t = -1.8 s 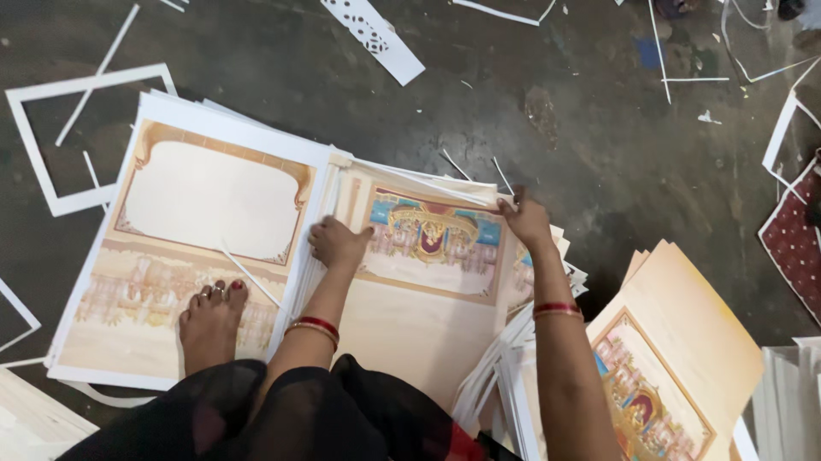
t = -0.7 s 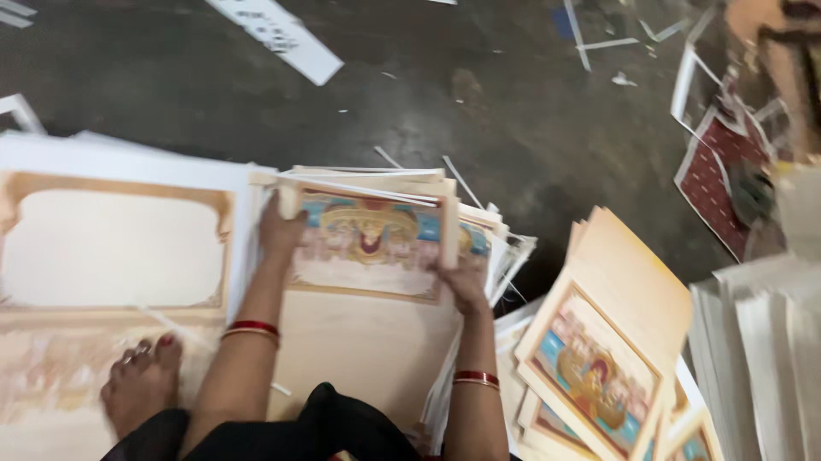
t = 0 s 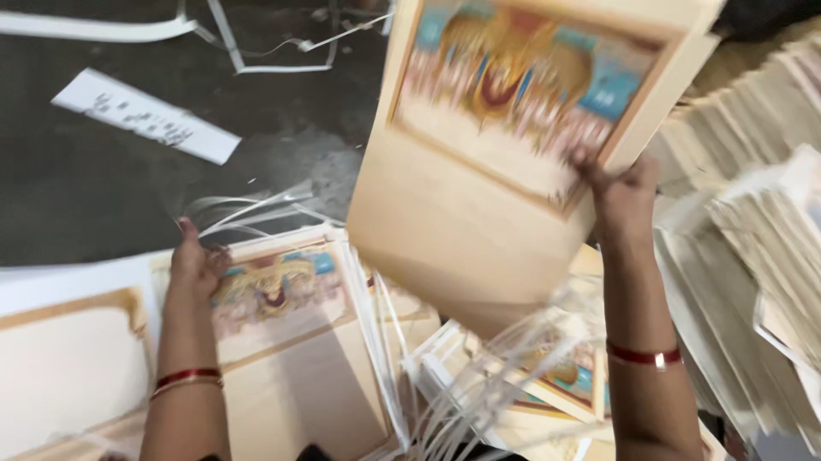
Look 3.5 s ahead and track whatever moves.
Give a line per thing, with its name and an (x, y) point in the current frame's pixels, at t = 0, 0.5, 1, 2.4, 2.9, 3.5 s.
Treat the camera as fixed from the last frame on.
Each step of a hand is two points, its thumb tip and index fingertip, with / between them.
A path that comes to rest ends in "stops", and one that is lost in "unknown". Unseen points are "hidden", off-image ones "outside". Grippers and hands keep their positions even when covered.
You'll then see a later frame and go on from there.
batch of peach printed cards: (500, 160) (403, 106) (341, 216) (458, 181) (520, 305) (588, 294)
loose pile of peach printed cards: (564, 346) (564, 346) (564, 346) (564, 346) (564, 346) (557, 370)
bunch of white paper trim strips: (494, 384) (402, 341) stops
left hand: (199, 205)/(221, 223) (287, 109)/(234, 22) (242, 244)/(238, 223) (356, 183)/(335, 141) (474, 289)/(451, 247) (537, 264)/(542, 237)
right hand: (579, 159)/(587, 148) (483, 179)/(494, 172) (450, 213)/(484, 175) (505, 211)/(521, 198) (587, 341)/(600, 351) (618, 354)/(621, 349)

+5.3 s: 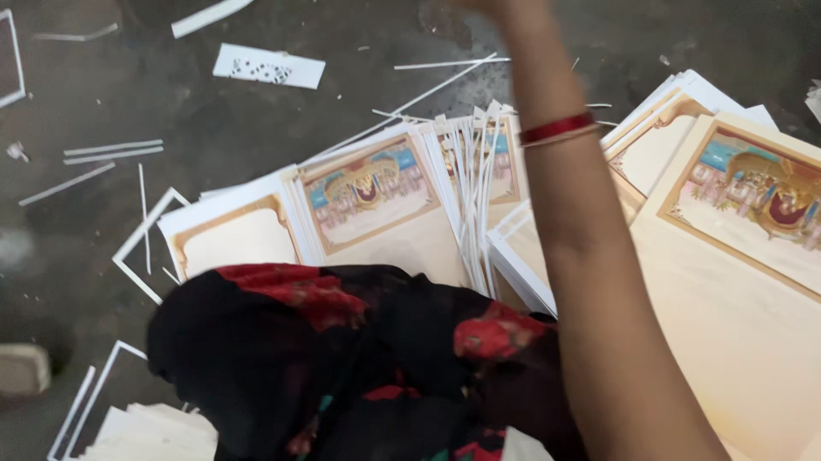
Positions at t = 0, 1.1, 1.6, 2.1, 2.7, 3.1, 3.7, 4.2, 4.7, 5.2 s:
batch of peach printed cards: (385, 237) (429, 15) hidden hidden (707, 298) stops
bunch of white paper trim strips: (477, 199) (477, 199) (477, 199) (477, 199) (451, 162) (452, 152) stops
left hand: (286, 257)/(307, 204) (320, 173)/(293, 143) (310, 202)/(295, 174) (324, 183)/(306, 169) (311, 121)/(305, 117) (364, 166)/(364, 149) (375, 153)/(379, 154) (370, 131)/(368, 135) (385, 122)/(386, 117) (323, 140)/(322, 142)

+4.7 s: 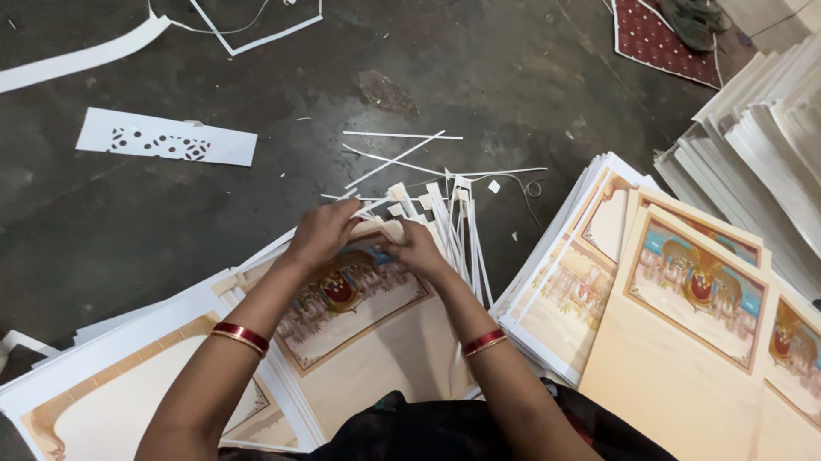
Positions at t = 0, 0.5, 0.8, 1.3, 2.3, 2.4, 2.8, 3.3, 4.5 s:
batch of peach printed cards: (366, 327) (364, 332) (373, 322) (482, 126) (341, 223) (330, 217) (427, 205) (625, 181) (682, 347)
bunch of white paper trim strips: (462, 243) (462, 243) (525, 339) (536, 329) (469, 294) stops
left hand: (355, 206)/(354, 200) (265, 227)/(258, 226) (241, 251)/(229, 266) (265, 271)/(243, 246) (288, 278)/(280, 256) (282, 278)/(271, 258) unknown
right hand: (372, 246)/(377, 229) (388, 279)/(395, 274) (410, 270)/(406, 262) (589, 99)/(610, 83) (430, 242)/(440, 216) (431, 235)/(441, 208) (429, 179)/(475, 114) (782, 235)/(768, 223) (749, 310)/(747, 292)

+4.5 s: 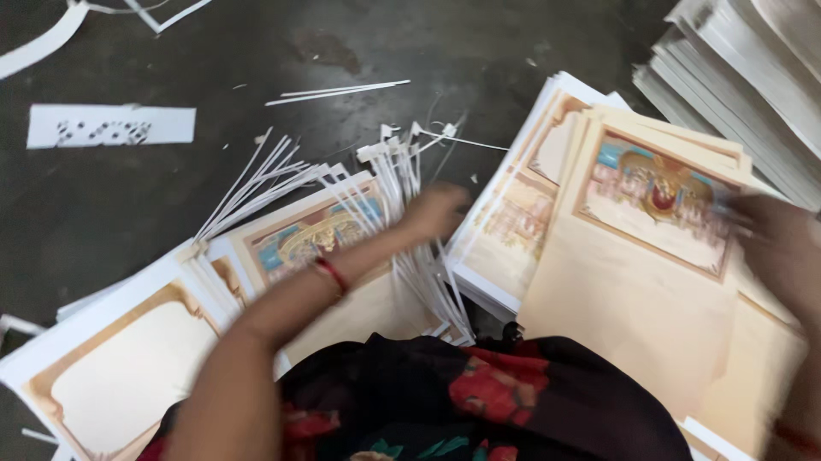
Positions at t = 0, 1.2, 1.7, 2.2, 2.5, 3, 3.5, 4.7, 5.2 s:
batch of peach printed cards: (340, 295) (310, 279) outside (309, 61) (314, 138) (587, 24) (633, 252) (791, 200) (805, 208)
left hand: (466, 217)/(464, 204) (260, 205)/(263, 207) (182, 102)/(126, 55) (239, 119)/(211, 85) (278, 200)/(271, 191) (382, 34)/outside (542, 247)/(524, 198) (593, 177)/(587, 119) (584, 190)/(580, 158)
right hand: (710, 222)/(707, 203) (355, 185)/(359, 178) outside (489, 25)/(510, 5) (400, 151)/(399, 135) outside (681, 298)/(717, 310) (757, 284)/outside (743, 288)/(777, 279)

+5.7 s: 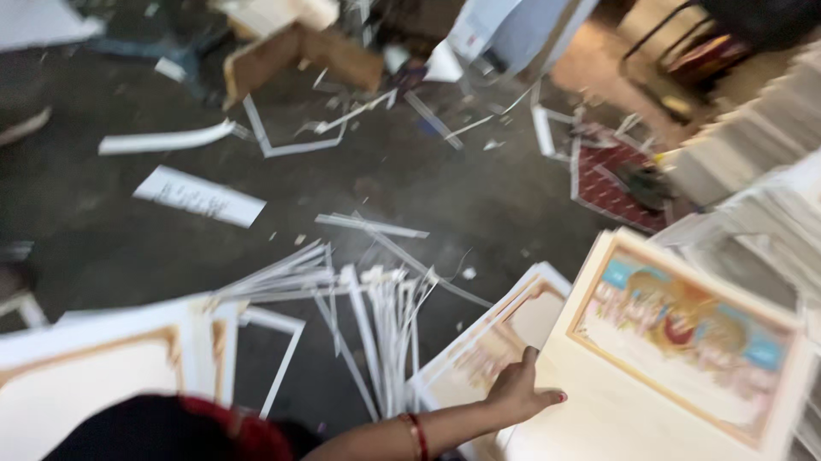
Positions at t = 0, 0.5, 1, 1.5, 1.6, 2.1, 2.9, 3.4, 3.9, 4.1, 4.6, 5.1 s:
batch of peach printed cards: (648, 378) (608, 389) (561, 401) stops
stack of white-bordered printed sheets: (109, 359) (109, 359) (109, 359) outside outside (150, 239) (151, 219) (153, 237) (120, 231) (162, 225) (217, 223) (232, 225)
left hand: (560, 402)/(532, 357) (403, 333)/(411, 313) (6, 435)/outside (42, 425)/(13, 435) (40, 424)/(9, 429) (18, 353)/outside (118, 282)/(47, 224) (88, 224)/(68, 209) (20, 197)/outside (158, 203)/(139, 151) (233, 211)/(220, 166) (232, 242)/(237, 206)

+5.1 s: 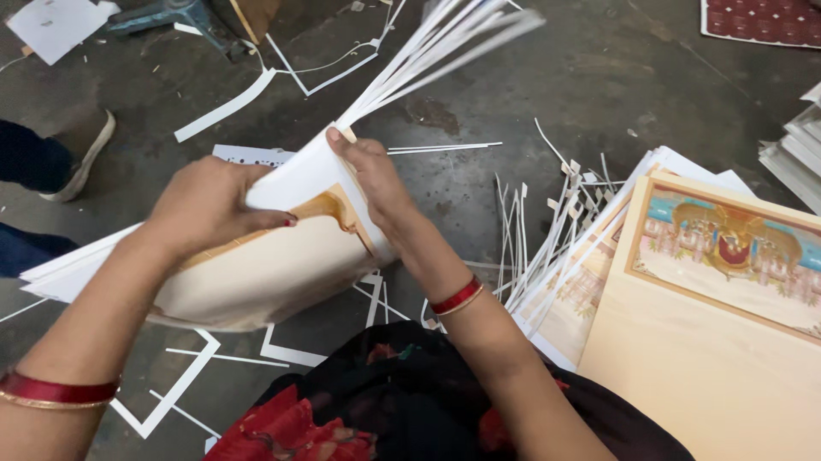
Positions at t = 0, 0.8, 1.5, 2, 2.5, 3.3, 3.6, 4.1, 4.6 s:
stack of white-bordered printed sheets: (250, 256) (241, 259) (226, 263) (224, 331) (219, 358) (217, 312) (212, 286) (289, 315) (294, 375)
left hand: (287, 225)/(281, 183) (293, 205)/(273, 167) (238, 206)/(205, 161) (235, 276)/(206, 240) outside/(32, 423) (177, 357)/(136, 333) (164, 325)/(112, 313) (227, 294)/(207, 297) (236, 352)/(221, 350)
right hand: (330, 133)/(317, 157) (338, 174)/(326, 177) (337, 272)/(339, 258) (317, 306)/(315, 286) (332, 301)/(325, 283) (331, 257)/(333, 230) (335, 231)/(337, 226) (333, 236)/(336, 258) (339, 288)/(359, 298)

